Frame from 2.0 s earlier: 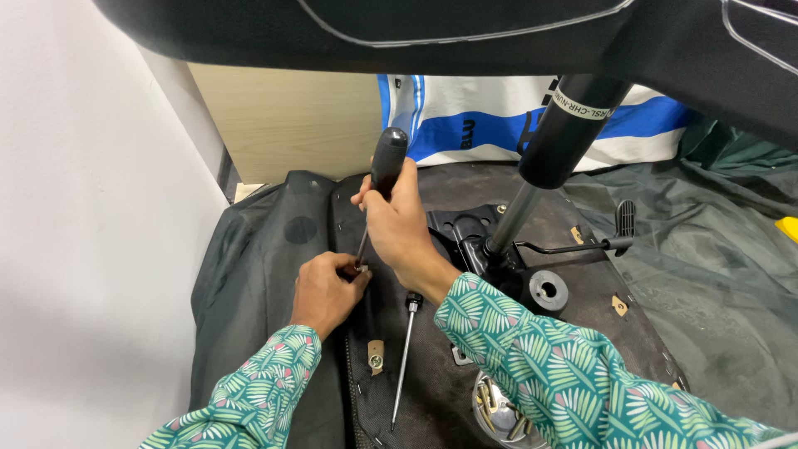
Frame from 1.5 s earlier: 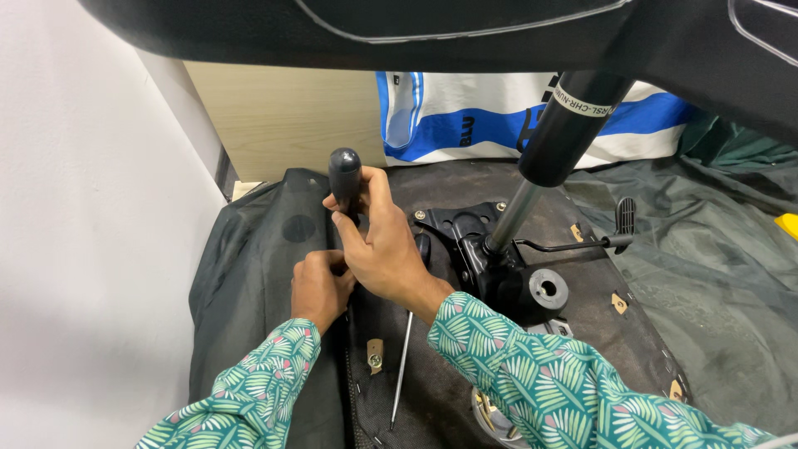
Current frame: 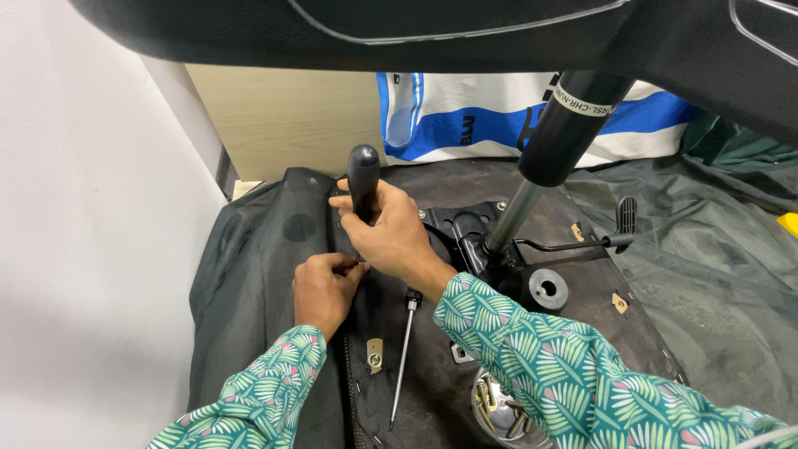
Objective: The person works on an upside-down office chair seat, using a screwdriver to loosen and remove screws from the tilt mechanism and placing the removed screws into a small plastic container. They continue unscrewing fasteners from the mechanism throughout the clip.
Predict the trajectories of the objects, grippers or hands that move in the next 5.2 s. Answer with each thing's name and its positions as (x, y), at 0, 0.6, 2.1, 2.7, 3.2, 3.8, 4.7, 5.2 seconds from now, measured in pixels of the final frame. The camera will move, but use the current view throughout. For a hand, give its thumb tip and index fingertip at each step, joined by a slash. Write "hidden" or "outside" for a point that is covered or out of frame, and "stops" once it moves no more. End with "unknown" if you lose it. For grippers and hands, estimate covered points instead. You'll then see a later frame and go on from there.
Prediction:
large black-handled screwdriver: (363, 187) (351, 190) (374, 252) (375, 252) (375, 249) stops
right hand: (347, 214)/(344, 186) (331, 221)/(348, 212) (369, 266)/(372, 262) (369, 264)/(374, 260) (369, 262)/(373, 259) (369, 260)/(376, 259) (364, 261)/(369, 263) (367, 262)/(367, 262)

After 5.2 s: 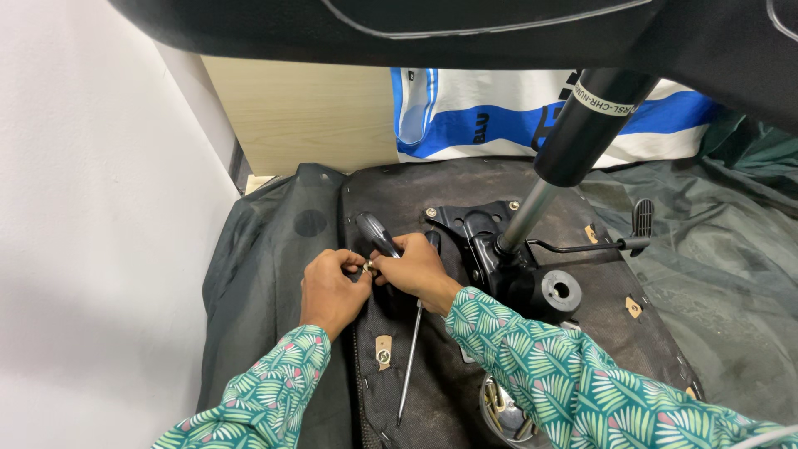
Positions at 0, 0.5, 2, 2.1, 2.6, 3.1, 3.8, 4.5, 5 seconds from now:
large black-handled screwdriver: (385, 243) (388, 244) (402, 234) (410, 229) (405, 257) (372, 314) (425, 330) (524, 339) (555, 344)
brass screw: (369, 264) (371, 265) (378, 258) (384, 251) (376, 285) (340, 356) (390, 369) (488, 377) (533, 385)
flat metal washer: hidden hidden (359, 256) (355, 256) (335, 290) (296, 367) (347, 387) (458, 383) (516, 400)
left hand: (366, 272)/(360, 265) (369, 270)/(363, 263) (353, 260)/(360, 259) (350, 256)/(359, 257) (326, 289)/(338, 290) (287, 361)/(300, 367) (336, 381)/(351, 386) (452, 378)/(460, 382) (516, 399)/(508, 398)
right hand: (374, 260)/(374, 260) (374, 266)/(377, 259) (389, 246)/(387, 253) (395, 240)/(391, 247) (390, 281)/(388, 275) (356, 355)/(358, 341) (407, 370)/(406, 358) (506, 379)/(502, 366) (553, 385)/(542, 369)

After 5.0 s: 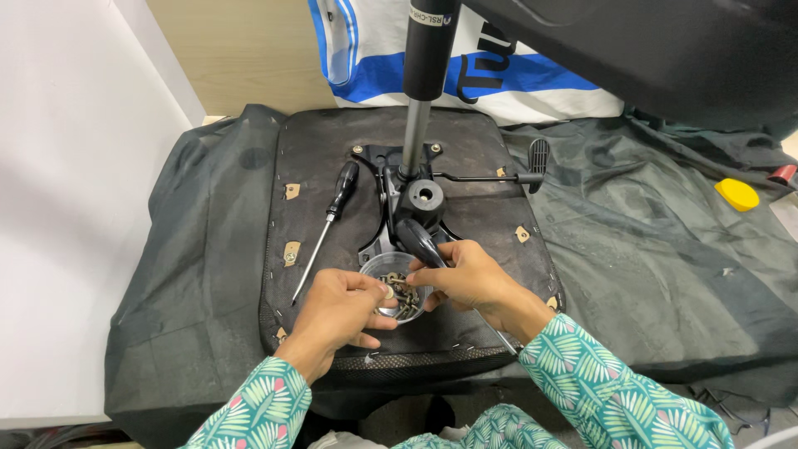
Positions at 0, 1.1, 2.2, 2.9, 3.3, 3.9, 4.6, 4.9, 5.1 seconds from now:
large black-handled screwdriver: (425, 249) (397, 195) (302, 198) (292, 199) (271, 185) (268, 195) (295, 185) (321, 150) (332, 154)
left hand: (382, 288)/(385, 293) (332, 271)/(340, 269) (298, 263)/(297, 255) (295, 263)/(293, 258) (298, 259)/(290, 257) (297, 261)/(296, 253) (298, 259)/(292, 254) (305, 263)/(292, 259) (308, 256)/(296, 260)
right hand: (413, 279)/(415, 272) (375, 209)/(383, 222) (271, 215)/(288, 199) (270, 214)/(277, 201) (256, 204)/(269, 195) (234, 209)/(265, 204) (266, 193)/(266, 179) (294, 162)/(293, 142) (302, 167)/(305, 147)

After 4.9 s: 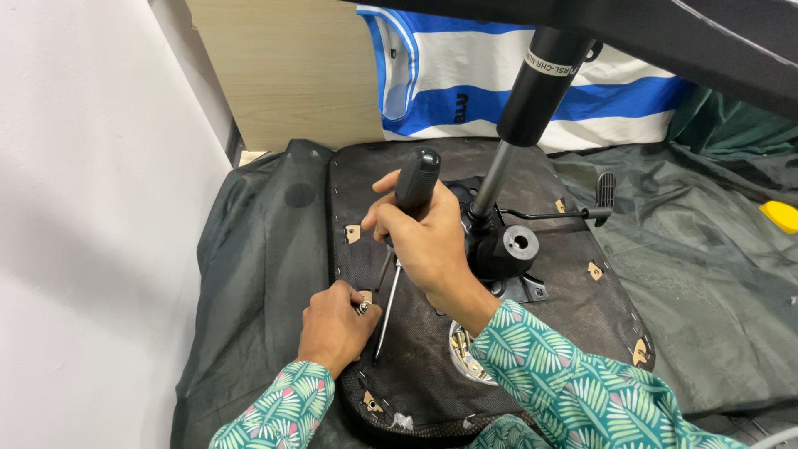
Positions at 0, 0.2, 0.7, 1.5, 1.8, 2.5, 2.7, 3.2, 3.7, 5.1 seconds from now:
large black-handled screwdriver: (411, 196) (423, 200) (473, 197) (506, 260) (521, 268) (525, 294) (525, 290) (553, 253) (542, 260) (547, 265)
brass screw: (362, 308) (366, 299) (376, 277) (467, 285) (481, 296) (504, 330) hidden hidden hidden hidden
flat metal washer: (362, 309) (366, 300) (375, 279) (461, 286) (474, 296) (488, 322) (482, 327) hidden hidden hidden
left hand: (373, 308)/(355, 305) (376, 301)/(360, 306) (379, 281)/(380, 274) (459, 282)/(465, 288) (474, 296)/(483, 309) (489, 319)/(493, 336) (478, 323)/(471, 332) (437, 287)/(427, 276) (435, 293)/(424, 283) (432, 287)/(427, 280)
right hand: (383, 211)/(380, 189) (392, 215)/(391, 193) (439, 197)/(437, 195) (472, 300)/(467, 282) (487, 315)/(484, 301) (508, 345)/(511, 322) (507, 343)/(507, 317) (532, 268)/(537, 261) (534, 278)/(530, 264) (530, 280)/(531, 277)

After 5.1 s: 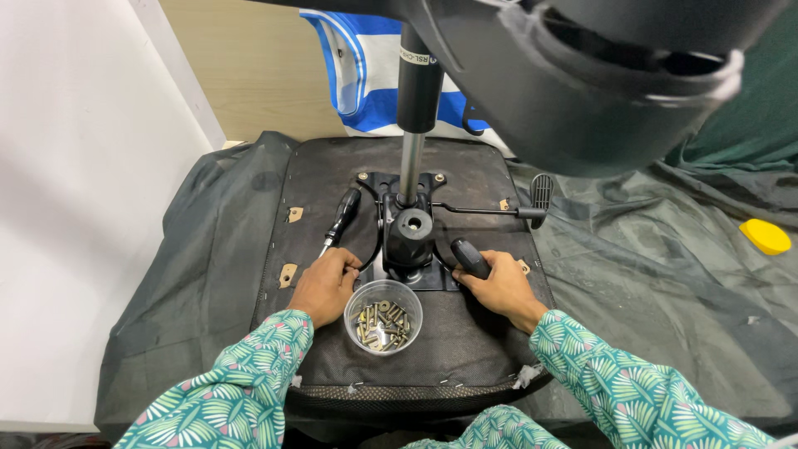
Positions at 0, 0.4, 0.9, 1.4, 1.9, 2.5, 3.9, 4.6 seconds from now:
large black-handled screwdriver: (475, 263) (476, 263) (479, 261) (414, 287) (373, 301) (468, 265) (484, 264) (482, 265)
clear plastic container of screws: (383, 318) (383, 318) (383, 318) (369, 323) (319, 335) stops
left hand: (357, 271)/(355, 265) (346, 275)/(352, 264) (356, 276)/(342, 272) (341, 318)/(348, 311) (301, 315)/(297, 326) (345, 270)/(348, 260) (355, 276)/(357, 267) (354, 276)/(356, 268)
right hand: (455, 276)/(461, 274) (457, 279)/(462, 274) (453, 272)/(468, 266) (395, 313)/(401, 311) (345, 325)/(366, 329) (450, 275)/(463, 269) (461, 274)/(466, 275) (460, 277)/(464, 276)

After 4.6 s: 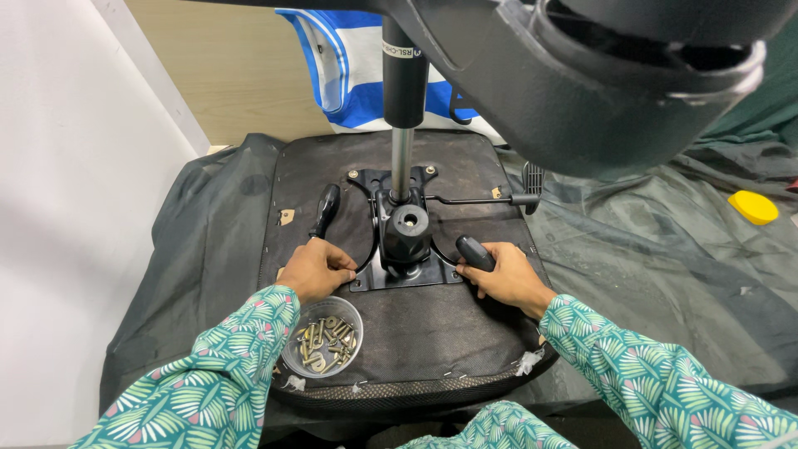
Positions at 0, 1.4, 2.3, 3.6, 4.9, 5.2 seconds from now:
large black-handled screwdriver: (480, 257) (406, 304) (408, 300) (385, 279) (397, 269) (409, 264)
brass screw: hidden hidden (344, 328) (376, 313) (379, 303) (375, 299)
left hand: (351, 275)/(353, 267) (330, 327)/(336, 328) (342, 322)/(339, 316) (312, 317)/(311, 308) (321, 360)/(319, 322) (332, 315)/(329, 307)
right hand: (458, 270)/(463, 269) (407, 324)/(401, 292) (405, 321)/(401, 291) (367, 304)/(363, 298) (375, 293)/(373, 286) (383, 296)/(387, 286)

